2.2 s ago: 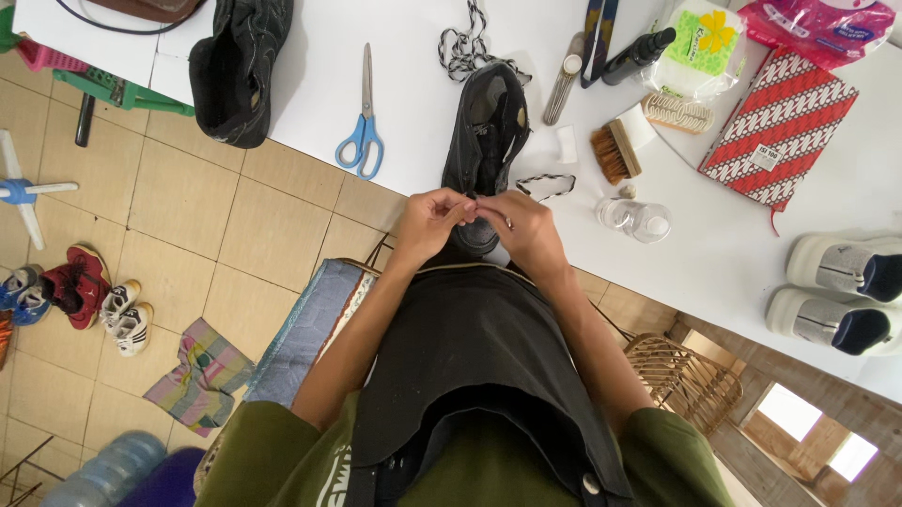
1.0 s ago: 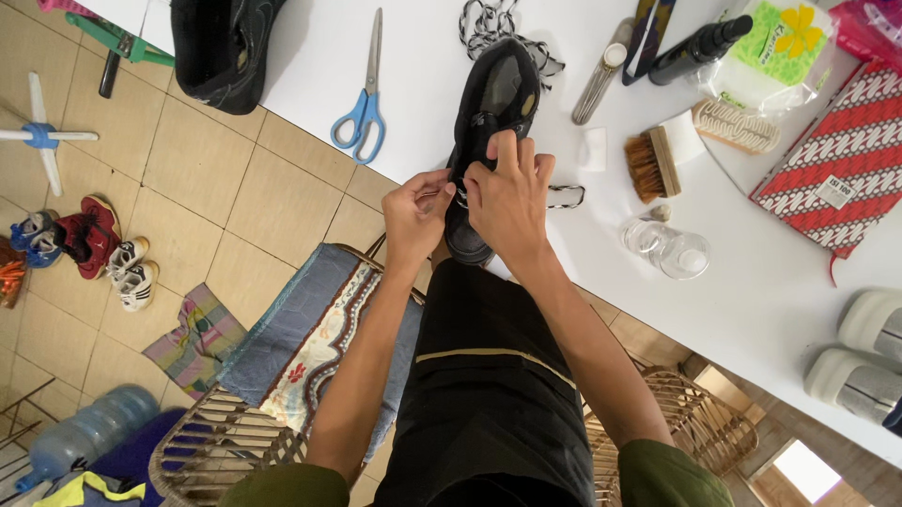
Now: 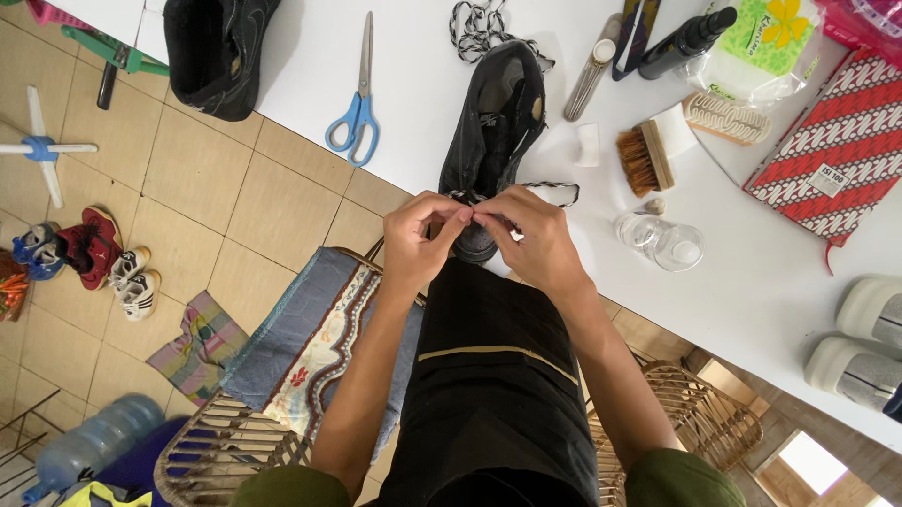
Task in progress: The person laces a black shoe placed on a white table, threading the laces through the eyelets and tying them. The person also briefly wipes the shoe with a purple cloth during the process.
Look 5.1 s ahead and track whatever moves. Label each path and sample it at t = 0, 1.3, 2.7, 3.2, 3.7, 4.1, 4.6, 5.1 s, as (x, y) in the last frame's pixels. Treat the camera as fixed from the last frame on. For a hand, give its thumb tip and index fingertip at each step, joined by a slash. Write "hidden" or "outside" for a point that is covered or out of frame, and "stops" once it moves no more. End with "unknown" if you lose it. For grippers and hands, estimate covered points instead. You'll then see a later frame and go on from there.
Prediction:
left hand: (470, 211)/(471, 209) (473, 224)/(475, 224) (453, 185)/(452, 175) (457, 187)/(457, 179) (461, 188)/(457, 176) (462, 187)/(457, 174) stops
right hand: (480, 215)/(472, 213) (476, 225)/(479, 227) (468, 175)/(468, 188) (466, 179)/(461, 193) (468, 182)/(469, 190) stops

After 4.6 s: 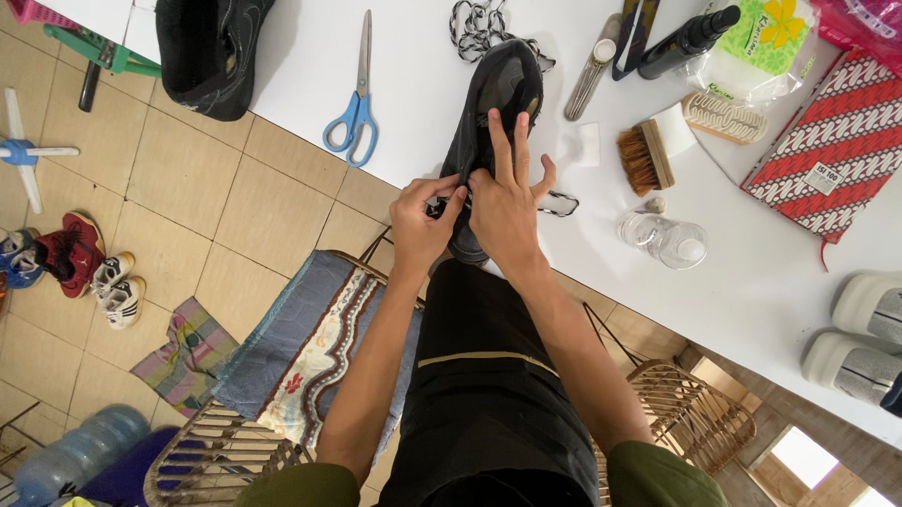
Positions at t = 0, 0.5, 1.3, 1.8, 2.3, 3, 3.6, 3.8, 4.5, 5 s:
black and white shoelace: (465, 201) (465, 207) (464, 206) (467, 203) (474, 200) (479, 190) (477, 194) (477, 195) (453, 200) (443, 207)
left hand: (466, 188)/(459, 175) (469, 193)/(460, 177) (465, 177)/(462, 181) (460, 179)/(469, 182) (459, 180)/(456, 181) (455, 194)/(438, 200) (463, 181)/(451, 187) (464, 179)/(461, 185) (482, 205)/(460, 158) (484, 195)/(472, 153)
right hand: (473, 183)/(474, 191) (474, 182)/(471, 193) (472, 179)/(482, 190) (474, 184)/(480, 189) (476, 179)/(477, 189) (479, 183)/(480, 185) (472, 168)/(484, 176) (476, 169)/(486, 176) (474, 184)/(479, 189) (447, 194)/(463, 190)

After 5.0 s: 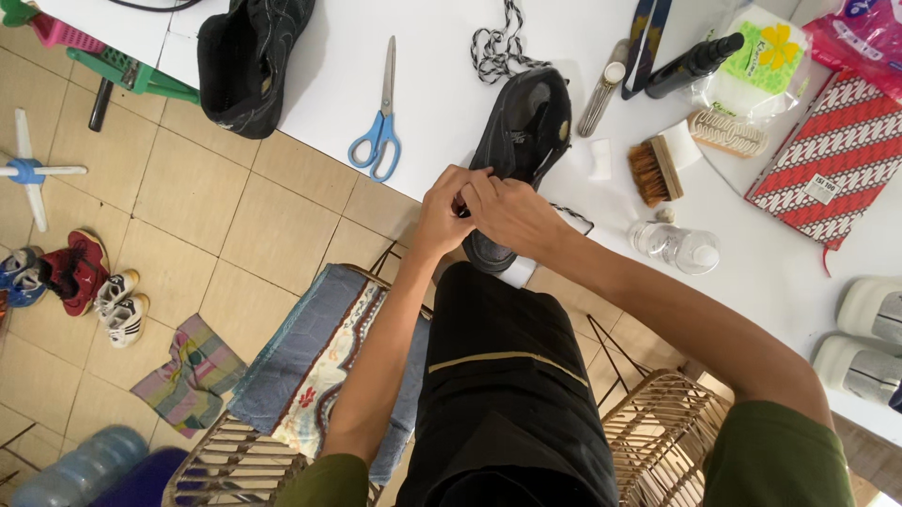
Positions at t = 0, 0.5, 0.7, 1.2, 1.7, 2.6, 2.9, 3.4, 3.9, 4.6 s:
black and white shoelace: (482, 211) (507, 196) (501, 196) (515, 197) (470, 213) (477, 204) (475, 171) (446, 115) stops
left hand: (505, 204)/(493, 165) (491, 190)/(490, 190) (468, 189)/(476, 188) (496, 191)/(480, 213) (367, 157)/(370, 188) (500, 192)/(505, 149) (508, 208)/(495, 125) (422, 12)/outside outside outside
right hand: (469, 204)/(484, 199) (481, 226)/(507, 167) (487, 221)/(514, 185) (496, 209)/(520, 177) (490, 205)/(505, 191) (478, 195)/(493, 215) (480, 173)/(498, 190) outside outside outside

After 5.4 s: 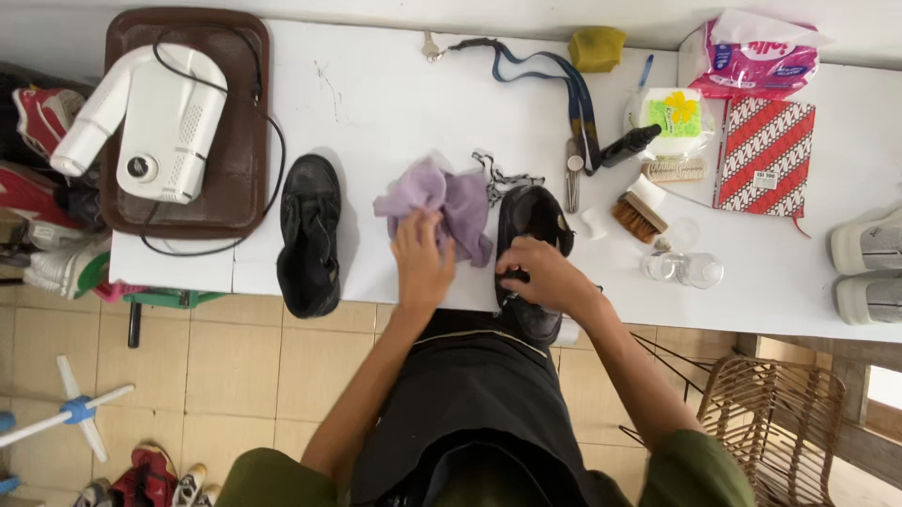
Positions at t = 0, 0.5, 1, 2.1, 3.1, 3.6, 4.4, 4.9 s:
black and white shoelace: (516, 289) (541, 304) (566, 344) (568, 320) (554, 336) (566, 328) (574, 331) (557, 351)
purple cloth: (437, 207) (453, 222) stops
left hand: (450, 240)/(438, 213) (540, 298)/(524, 248) (532, 286)/(515, 244) (531, 290)/(522, 284) (525, 290)/(520, 283) (514, 297)/(527, 271) (532, 296)/(522, 293) (532, 312)/(518, 296)
right hand: (504, 278)/(501, 267) (523, 285)/(531, 281) (495, 308)/(496, 280) (557, 298)/(558, 292) (542, 300)/(556, 305) (549, 291)/(547, 286) (551, 279)/(547, 276) (525, 308)/(527, 298)

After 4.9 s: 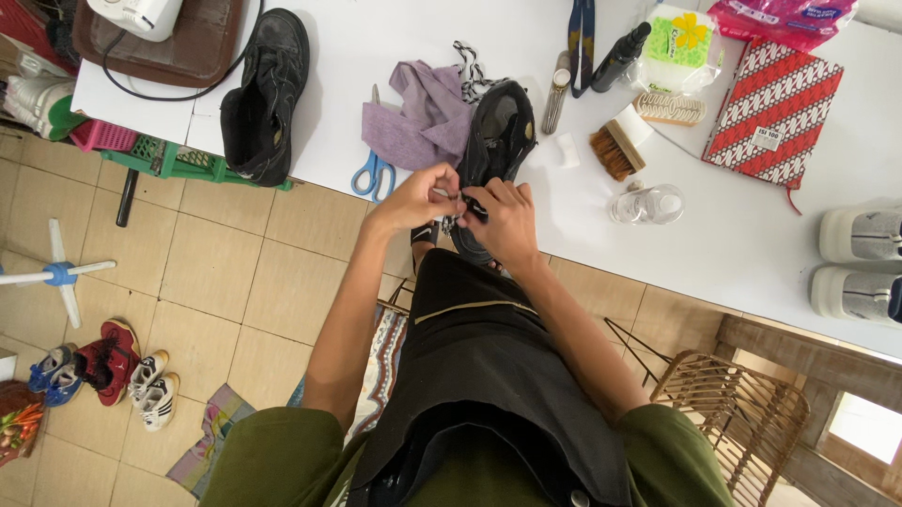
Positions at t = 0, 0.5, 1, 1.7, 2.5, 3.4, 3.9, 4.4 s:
black and white shoelace: (457, 214) (506, 245) (489, 206) (488, 203) (491, 210) (495, 196) stops
left hand: (468, 210)/(457, 191) (498, 248)/(500, 234) (453, 208)/(455, 163) (482, 218)/(489, 212) (492, 216)/(495, 208) (501, 194)/(499, 191) (495, 184)/(494, 183) (507, 188)/(501, 186)
right hand: (465, 210)/(467, 195) (518, 235)/(512, 233) (522, 214)/(524, 208) (485, 213)/(492, 201) (497, 209)/(501, 208) (507, 197)/(510, 186) (524, 172)/(525, 169) (523, 181)/(532, 173)

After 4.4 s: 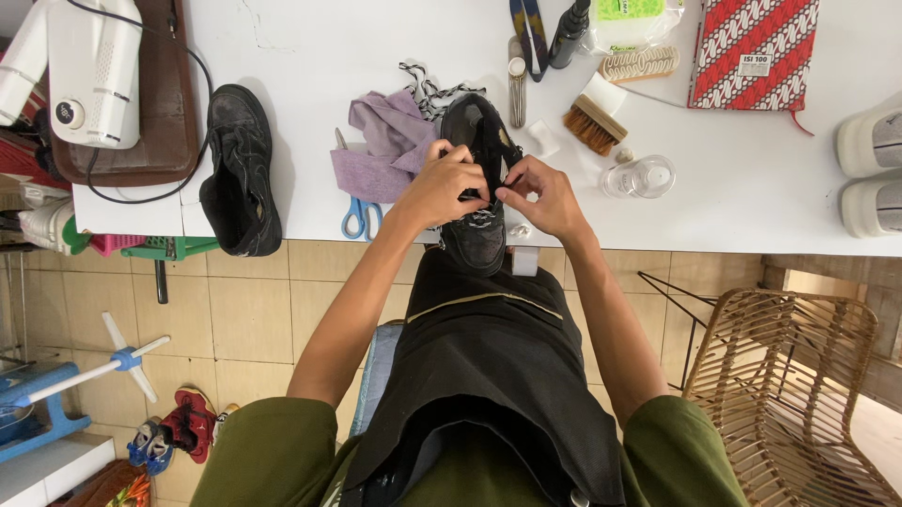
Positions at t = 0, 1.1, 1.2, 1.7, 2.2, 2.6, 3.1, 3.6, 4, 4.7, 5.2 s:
black and white shoelace: (481, 215) (487, 214) (487, 215) (484, 215) (483, 215) (484, 217) (481, 215) (485, 212) (508, 215) (499, 150) (496, 148)
left hand: (487, 200)/(481, 201) (500, 203)/(494, 200) (502, 202)/(493, 201) (492, 202)/(491, 205) (494, 201)/(490, 201) (498, 203)/(490, 198) (495, 199)/(484, 184) (518, 179)/(532, 178) (506, 190)/(504, 179) (476, 154)/(479, 149) (473, 148)/(478, 148)
right hand: (501, 191)/(508, 181) (506, 192)/(515, 180) (507, 193)/(515, 179) (499, 193)/(506, 176) (500, 194)/(505, 176) (501, 193)/(514, 165) (508, 193)/(508, 181) (566, 196)/(562, 195) (566, 212)/(568, 198) (491, 166)/(493, 171) (488, 158)/(489, 164)

